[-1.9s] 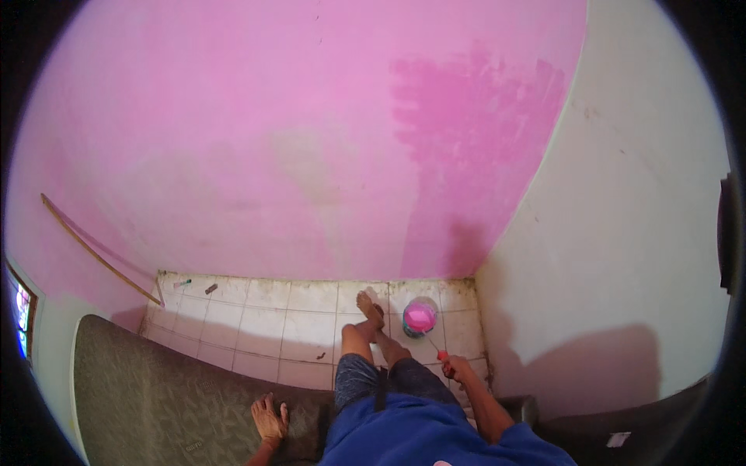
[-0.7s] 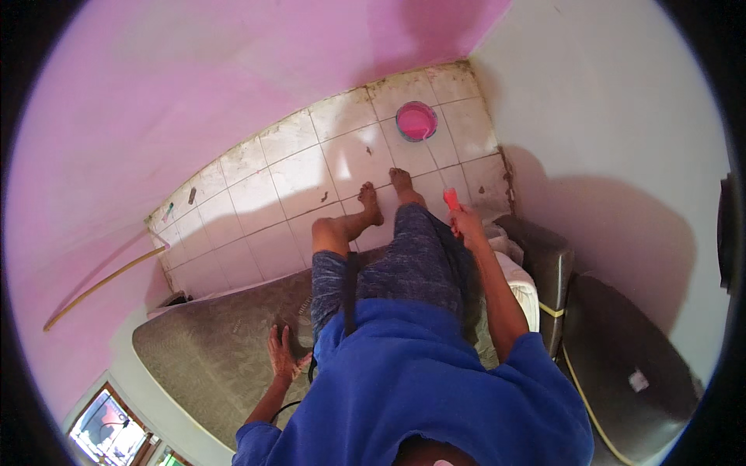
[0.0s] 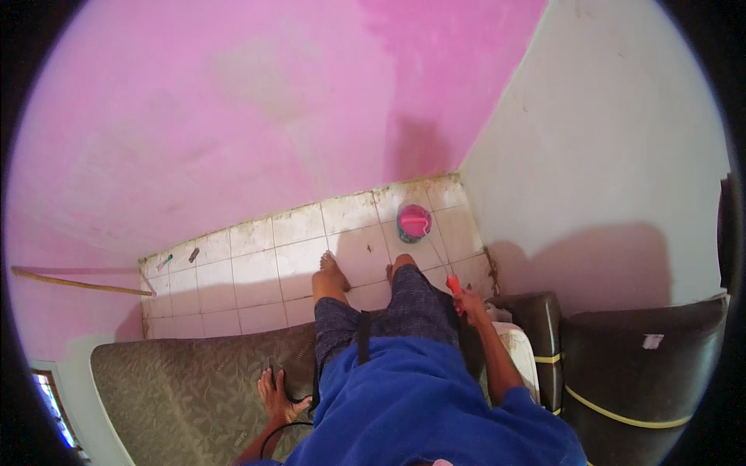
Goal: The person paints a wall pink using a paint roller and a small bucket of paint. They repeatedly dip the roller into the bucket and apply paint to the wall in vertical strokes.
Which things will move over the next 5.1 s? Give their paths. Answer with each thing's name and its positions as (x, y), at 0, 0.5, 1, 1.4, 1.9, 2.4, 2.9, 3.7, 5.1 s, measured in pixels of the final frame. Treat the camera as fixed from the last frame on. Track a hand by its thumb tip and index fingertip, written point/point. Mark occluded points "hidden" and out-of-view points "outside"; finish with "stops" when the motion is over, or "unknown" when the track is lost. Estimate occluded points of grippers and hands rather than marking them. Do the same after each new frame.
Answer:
long paint roller with orange handle: (438, 254) (441, 183) (405, 147) (376, 133) (370, 123) (393, 157) (390, 139) (383, 130) (360, 104)
left hand: (312, 399)/(281, 373) (388, 246)/(385, 238) (413, 176)/(415, 172) (384, 167)/(386, 162) (378, 163)/(379, 158) (397, 192)/(399, 188) (386, 192)/(377, 182) (294, 380)/(283, 368) (300, 376)/(285, 365)
right hand: (453, 294)/(453, 295) (476, 277)/(472, 267) (420, 256)/(420, 249) (392, 234)/(397, 228) (382, 226)/(389, 224) (402, 251)/(408, 249) (404, 235)/(411, 234) (398, 228)/(406, 227) (370, 210)/(379, 210)

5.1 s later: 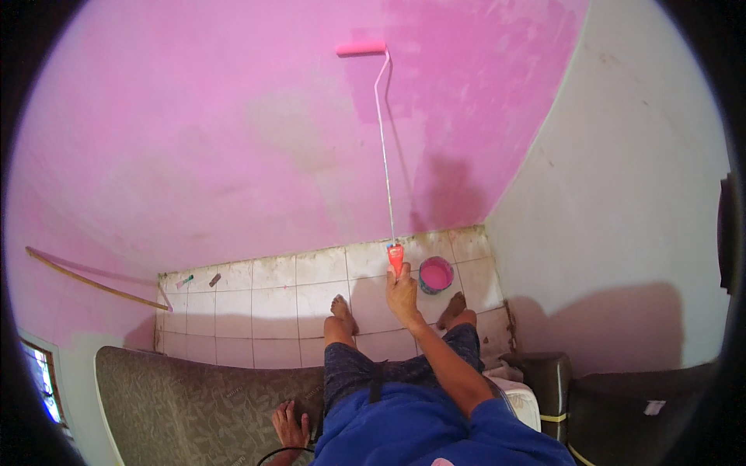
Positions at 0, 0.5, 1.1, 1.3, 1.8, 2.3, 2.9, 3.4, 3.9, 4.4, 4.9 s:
long paint roller with orange handle: (386, 160) (378, 147) (421, 209) (434, 201) (433, 194) (433, 198) (437, 208) (432, 205) (428, 154) (427, 143) (420, 159)
right hand: (390, 268)/(399, 268) (390, 259)/(401, 259) (429, 306)/(437, 306) (441, 297)/(448, 297) (438, 286)/(447, 285) (440, 291)/(449, 291) (443, 294)/(450, 294) (440, 294)/(445, 297) (436, 257)/(442, 257) (434, 247)/(441, 250) (428, 262)/(436, 265)

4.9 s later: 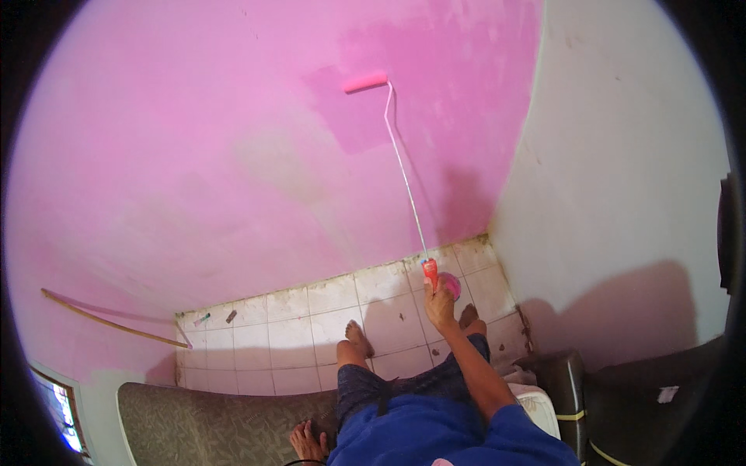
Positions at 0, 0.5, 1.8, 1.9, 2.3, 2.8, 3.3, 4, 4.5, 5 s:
long paint roller with orange handle: (406, 181) (396, 187) (421, 318) (424, 317) (415, 318) (415, 312) (421, 294) (417, 271) stops
left hand: (326, 434)/(308, 422) (330, 430)/(316, 418) (338, 392)/(333, 384) (345, 391)/(340, 384) (348, 396)/(347, 394) (344, 405)/(343, 399) (359, 357)/(345, 341) (359, 363)/(348, 362) (355, 347)/(344, 343) (353, 338)/(343, 335)
right hand: (425, 279)/(434, 281) (416, 287)/(424, 288) (430, 342)/(439, 361) (433, 341)/(443, 360) (431, 339)/(439, 358) (432, 352)/(436, 360) (438, 339)/(441, 341) (428, 306)/(432, 310) (424, 305)/(426, 309) (423, 306)/(424, 310)

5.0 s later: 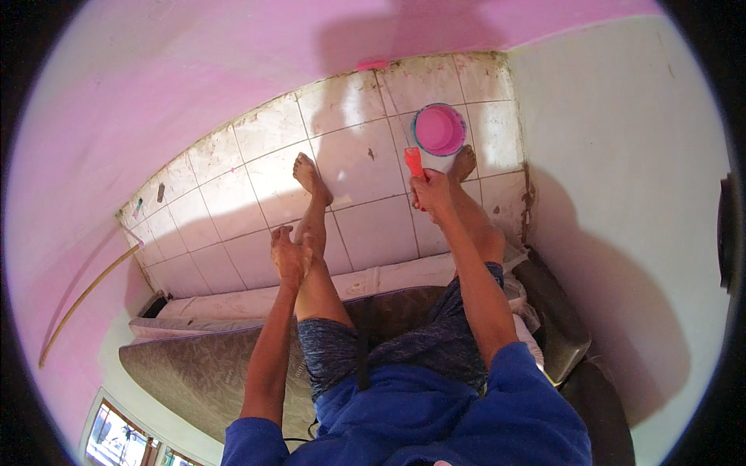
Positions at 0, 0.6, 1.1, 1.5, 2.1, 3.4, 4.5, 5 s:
long paint roller with orange handle: (396, 119) (415, 120) (434, 138) (404, 110) (472, 190) (469, 206) (461, 203) (470, 222)
left hand: (306, 235)/(290, 229) (305, 234)/(290, 227) (304, 231)/(290, 223) (300, 231)/(287, 224) (311, 235)/(294, 221) (317, 364)/(332, 344) stops
right hand: (413, 180)/(414, 187) (433, 192)/(434, 196) (455, 222)/(454, 221) (429, 183)/(430, 190) (483, 327)/(481, 314) (473, 225)/(476, 232) (467, 235)/(472, 229) (476, 252)/(477, 255)

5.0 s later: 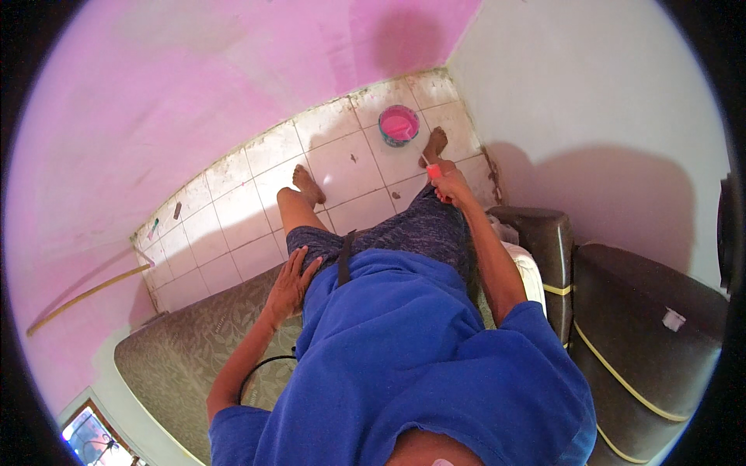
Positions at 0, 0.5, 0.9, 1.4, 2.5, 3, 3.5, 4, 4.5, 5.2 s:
long paint roller with orange handle: (420, 151) (418, 155) (419, 155) (389, 159) (391, 165) (389, 93) (373, 91) (373, 99) (371, 108) (380, 90)
small bucket of pink paint: (399, 126) (399, 126) (399, 126) (365, 130) (357, 132) stops
left hand: (305, 296)/(318, 257) (304, 285)/(320, 256) (305, 280)/(320, 253) (306, 280)/(322, 253) (306, 286)/(322, 255) (307, 286)/(321, 256) (308, 243)/(282, 217) (313, 217)/(277, 219) (311, 226)/(276, 227) (312, 213)/(278, 216)
right hand: (432, 175)/(435, 179) (430, 181)/(432, 184) (431, 183)/(435, 184) (404, 186)/(410, 189) (417, 201)/(420, 207) (421, 148)/(422, 153) (399, 136)/(399, 139) (395, 145)/(394, 145) (386, 143)/(387, 147) (404, 141)/(402, 144)

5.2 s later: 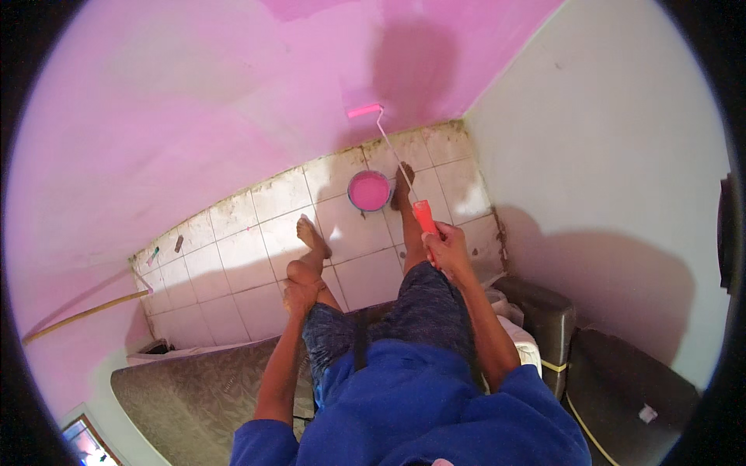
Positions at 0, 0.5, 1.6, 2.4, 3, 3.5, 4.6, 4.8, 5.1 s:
long paint roller with orange handle: (403, 172) (431, 182) (394, 176) (421, 172) (427, 172) (420, 168) (429, 158) (434, 149) (462, 135)
left hand: (322, 282)/(286, 281) (317, 281)/(284, 271) (313, 292)/(281, 279) (315, 287)/(282, 273) (315, 284)/(283, 273) (317, 283)/(282, 272) (418, 138)/(426, 138) (418, 127)/(426, 127) (436, 103)/(445, 105)
right hand: (425, 233)/(422, 235) (455, 268)/(452, 273) (402, 212)/(404, 216) (435, 232)/(433, 232) (452, 241)/(447, 240) (440, 224)/(438, 229) (468, 249)/(462, 219) (470, 261)/(473, 222) (518, 251)/(536, 227)

